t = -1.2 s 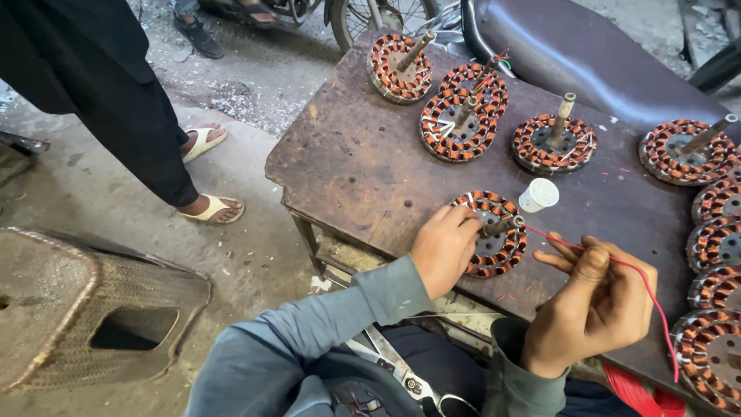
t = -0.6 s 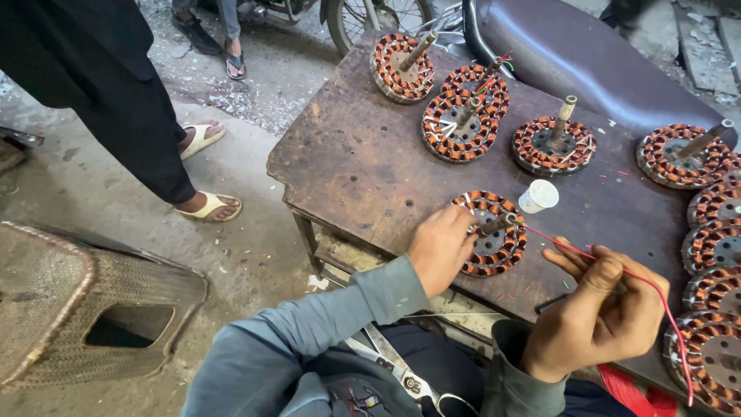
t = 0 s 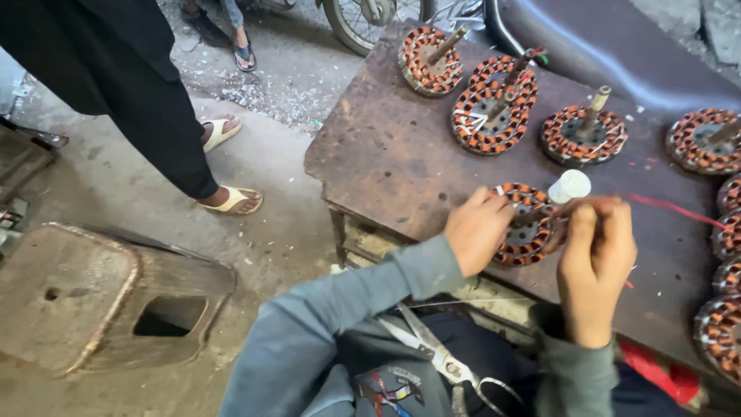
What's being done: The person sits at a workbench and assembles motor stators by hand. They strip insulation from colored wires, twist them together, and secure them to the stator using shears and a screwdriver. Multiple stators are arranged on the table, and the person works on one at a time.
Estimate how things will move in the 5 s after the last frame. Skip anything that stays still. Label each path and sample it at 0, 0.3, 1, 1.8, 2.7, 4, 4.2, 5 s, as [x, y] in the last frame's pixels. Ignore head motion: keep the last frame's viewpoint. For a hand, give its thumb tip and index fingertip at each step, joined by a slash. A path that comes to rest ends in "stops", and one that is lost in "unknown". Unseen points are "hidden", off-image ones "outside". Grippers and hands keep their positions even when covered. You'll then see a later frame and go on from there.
red insulated wire: [643, 200] [530, 220] [565, 206] [578, 201] [579, 202] [581, 207] [595, 202] [593, 200]
left hand: [498, 230]/[508, 214] [501, 221]/[509, 211] [501, 220]/[511, 203] [505, 221]/[514, 205] [501, 222]/[507, 213] [514, 232]/[509, 218] [512, 233]/[510, 218] [506, 228]/[505, 216]
right hand: [581, 204]/[575, 213] [529, 212]/[540, 200] [555, 208]/[565, 214] [562, 205]/[565, 218] [555, 201]/[554, 211] [556, 203]/[553, 216] [562, 198]/[560, 211] [619, 207]/[623, 183]

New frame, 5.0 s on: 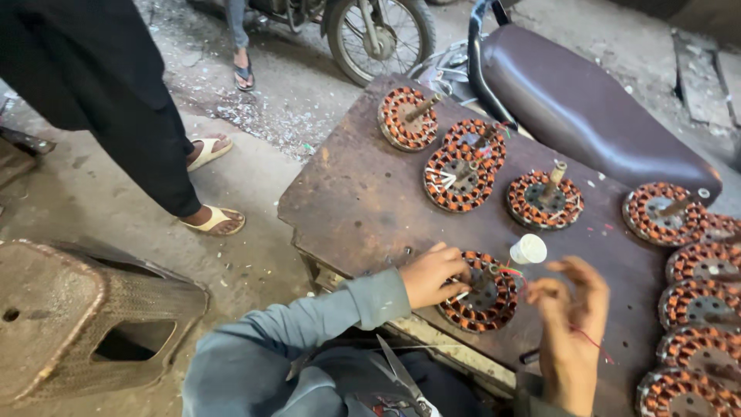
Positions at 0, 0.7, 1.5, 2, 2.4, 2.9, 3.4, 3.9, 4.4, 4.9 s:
red insulated wire: [535, 287] [525, 255] stops
right hand: [556, 299]/[564, 275] [517, 274]/[505, 267] [506, 269]/[508, 260] [509, 271]/[506, 262] [506, 269]/[505, 259] [506, 271]/[507, 262] [499, 276]/[505, 263] stops

